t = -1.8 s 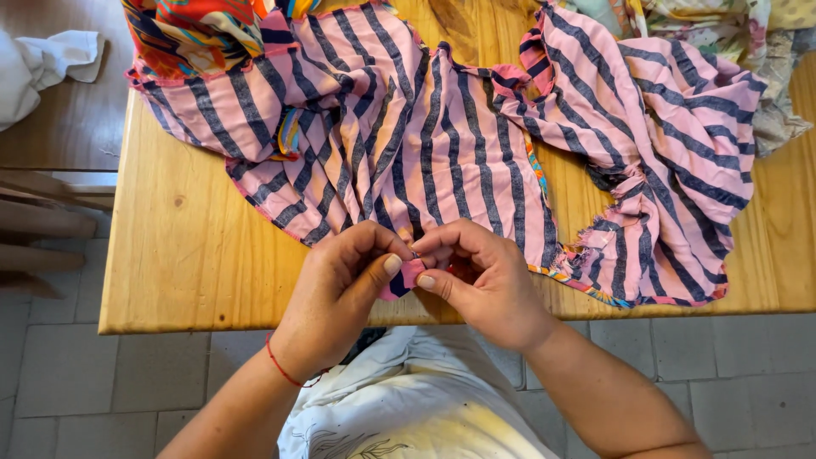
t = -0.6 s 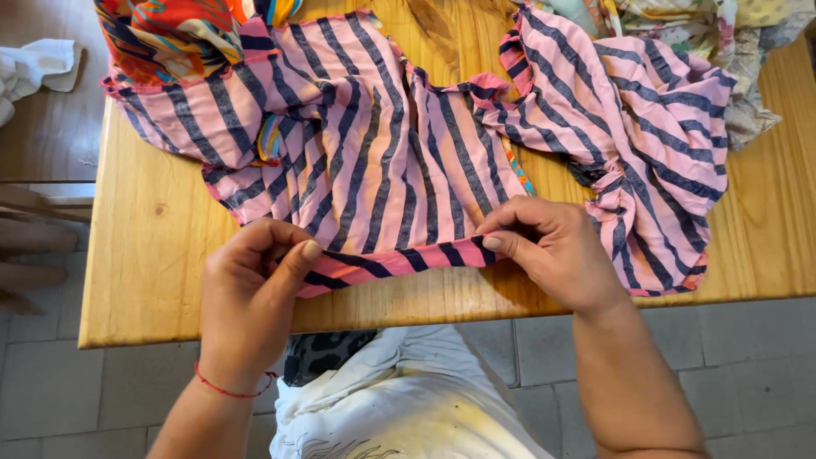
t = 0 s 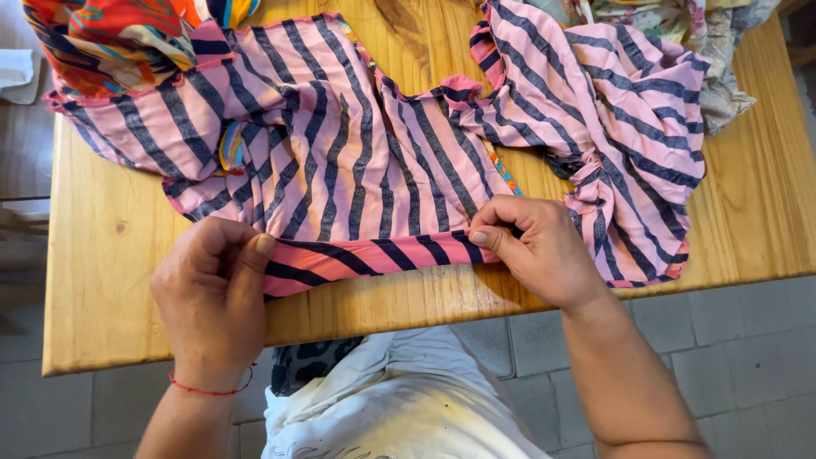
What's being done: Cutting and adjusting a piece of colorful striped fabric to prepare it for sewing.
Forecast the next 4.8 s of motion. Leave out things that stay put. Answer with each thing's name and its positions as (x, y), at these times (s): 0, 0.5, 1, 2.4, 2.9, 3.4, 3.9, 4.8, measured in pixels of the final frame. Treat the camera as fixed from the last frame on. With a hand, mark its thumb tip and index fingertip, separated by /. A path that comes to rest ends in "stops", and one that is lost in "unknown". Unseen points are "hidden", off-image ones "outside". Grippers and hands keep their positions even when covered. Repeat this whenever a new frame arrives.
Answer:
pink and navy striped garment with multicolored print panels: (376, 159) (380, 155) (352, 163) (374, 156) (379, 151) (383, 149) (368, 150) (366, 139)
small silver scissors: hidden hidden hidden hidden hidden hidden (656, 125) (628, 106)
left hand: (262, 236)/(257, 252) (288, 278)/(293, 272) (347, 283)/(360, 290) (383, 282)/(380, 290) (381, 281)/(382, 287) (346, 271)/(352, 267) (333, 272)/(338, 265) (370, 270)/(375, 280)
right hand: (470, 230)/(474, 241) (511, 182)/(495, 176) (396, 164)/(357, 124) (381, 280)/(381, 275) (399, 261)/(399, 275) (641, 152)/(703, 116) (494, 163)/(511, 86) (642, 93)/(646, 88)

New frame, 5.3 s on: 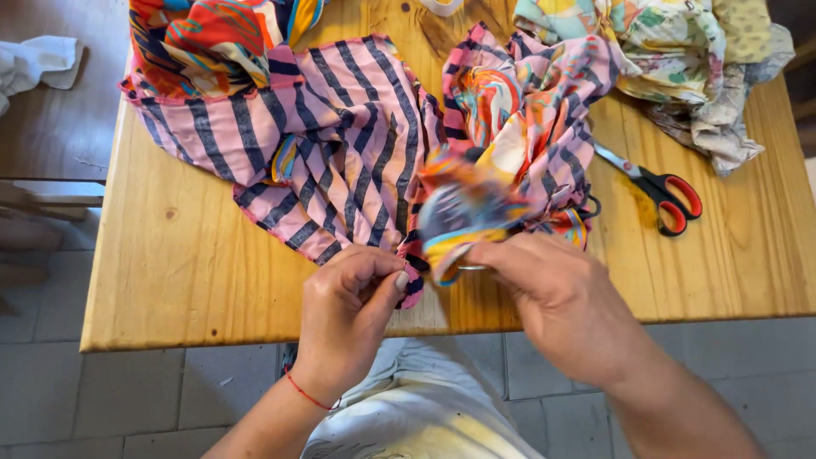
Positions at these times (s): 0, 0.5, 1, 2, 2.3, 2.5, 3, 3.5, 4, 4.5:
small silver scissors: (472, 266) outside (626, 268) (558, 246) (448, 286) (416, 286) (422, 267) (428, 260) (437, 282) (425, 281)
left hand: (403, 274)/(408, 278) (400, 279)/(410, 285) (492, 270)/(484, 259) (406, 232)/(426, 216) (420, 323)/(381, 309) (409, 307)/(402, 300) (421, 305)/(422, 308) (405, 280)/(408, 275) stops
right hand: (535, 285)/(458, 264) (679, 203)/(717, 134) (629, 285)/(611, 209) (564, 264)/(552, 247) (441, 292)/(407, 269) (416, 290)/(381, 275) (420, 276)/(423, 279) (441, 269)/(416, 210) (436, 288)/(434, 279) (426, 288)/(426, 282)

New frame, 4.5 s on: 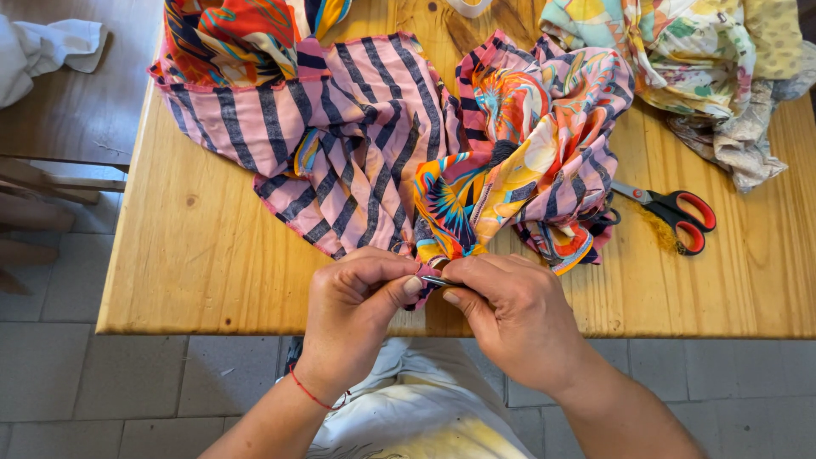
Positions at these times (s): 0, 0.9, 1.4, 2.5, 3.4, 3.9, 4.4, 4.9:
pink and navy striped garment with multicolored print panels: (408, 147) (406, 149) (405, 148) (409, 146) (406, 142) (406, 139) (410, 135) (446, 144)
small silver scissors: (444, 282) (444, 281) (443, 281) (452, 322) (503, 312) (527, 315) (557, 316) (588, 293)
left hand: (422, 280)/(423, 272) (422, 279)/(425, 272) (422, 279)/(425, 272) (426, 273)/(426, 286) (431, 276)/(438, 276) (415, 297)/(457, 279) (436, 216)/(437, 221) (449, 172)/(452, 149)
right hand: (444, 289)/(444, 283) (446, 288)/(446, 282) (446, 288)/(448, 282) (436, 275)/(431, 266) (468, 305)/(464, 312) (475, 324)/(473, 329) (521, 307)/(519, 309) (548, 286)/(545, 296)

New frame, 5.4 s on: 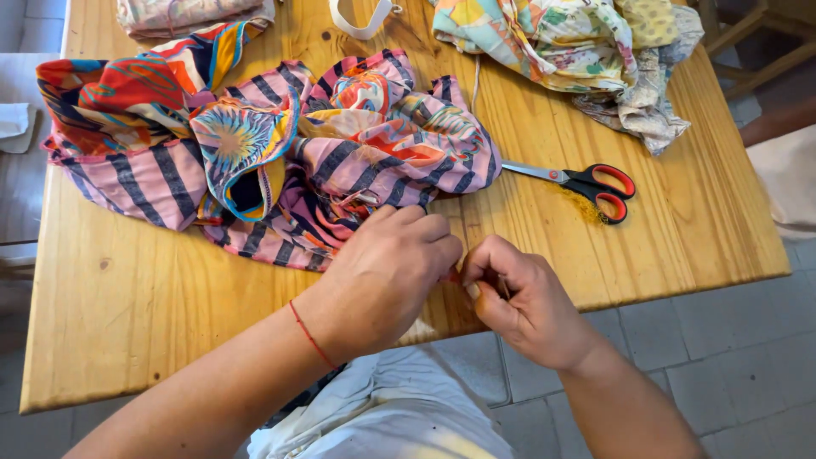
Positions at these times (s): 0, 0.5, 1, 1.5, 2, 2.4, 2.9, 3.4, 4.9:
small silver scissors: (502, 288) (526, 233) (500, 226) stops
left hand: (448, 275)/(443, 277) (385, 248)/(387, 247) (393, 255)/(390, 257) (377, 273)/(394, 250) (377, 265)/(394, 255) (395, 257)/(401, 249) (406, 265)/(385, 256) (376, 267)/(373, 253) (397, 264)/(396, 264)
right hand: (477, 286)/(476, 291) (472, 237)/(488, 212) (404, 267)/(402, 239) (489, 249)/(476, 261) (422, 261)/(412, 255) (466, 219)/(454, 233) (466, 224)/(457, 239) (458, 241)/(453, 257) (499, 252)/(490, 271)

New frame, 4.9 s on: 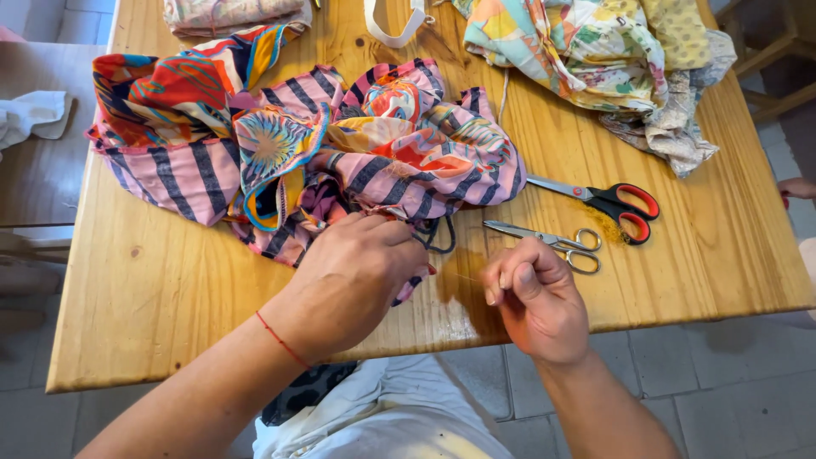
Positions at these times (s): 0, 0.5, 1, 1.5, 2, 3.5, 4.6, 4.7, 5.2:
pink and navy striped garment with multicolored print panels: (325, 159) (327, 163) (326, 162) (325, 168) (328, 163) (327, 148) (398, 175) (399, 176) (394, 162)
left hand: (418, 273)/(417, 274) (372, 242)/(381, 239) (384, 267)/(384, 268) (397, 277)/(401, 281) (398, 258)/(377, 242) (346, 223)/(353, 218) (363, 201)/(399, 211) (352, 197)/(384, 207) (384, 177)/(379, 193)
right hand: (522, 268)/(510, 287) (544, 277)/(528, 293) (548, 277)/(532, 290) (534, 272)/(517, 285) (537, 267)/(521, 283) (472, 291)/(471, 296) (477, 315)/(475, 310) (478, 318)/(474, 313) (513, 277)/(507, 277)

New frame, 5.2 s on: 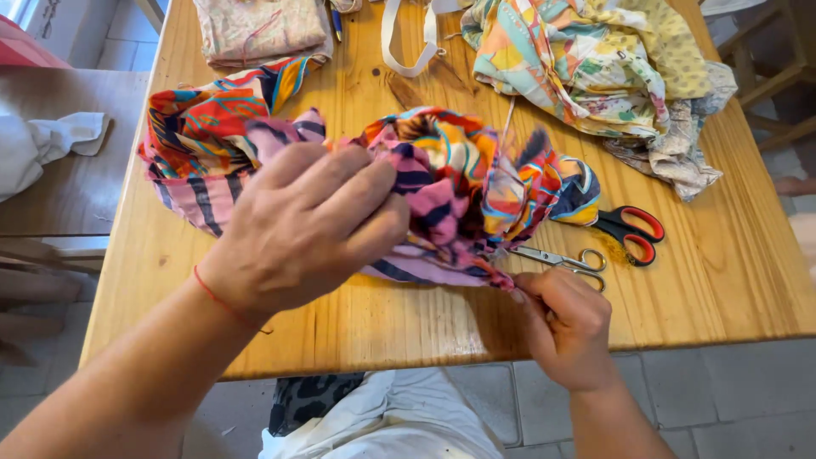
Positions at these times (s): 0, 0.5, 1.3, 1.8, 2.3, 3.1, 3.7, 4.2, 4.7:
pink and navy striped garment with multicolored print panels: (408, 179) (375, 198) (372, 198) (364, 192) (361, 191) (361, 200) (350, 191) (352, 192) (346, 189)
left hand: (398, 191)/(393, 206) (353, 244)/(360, 244) (302, 208)/(266, 221) (452, 298)/(443, 281) (386, 284)/(426, 260) (232, 174)/(232, 177) (479, 305)/(479, 306) (423, 276)/(426, 272) (462, 290)/(458, 296)
right hand: (520, 291)/(514, 290) (520, 312)/(516, 306) (529, 315)/(527, 311) (524, 315)/(519, 306) (518, 314)/(515, 309) (511, 313)/(507, 308) stops

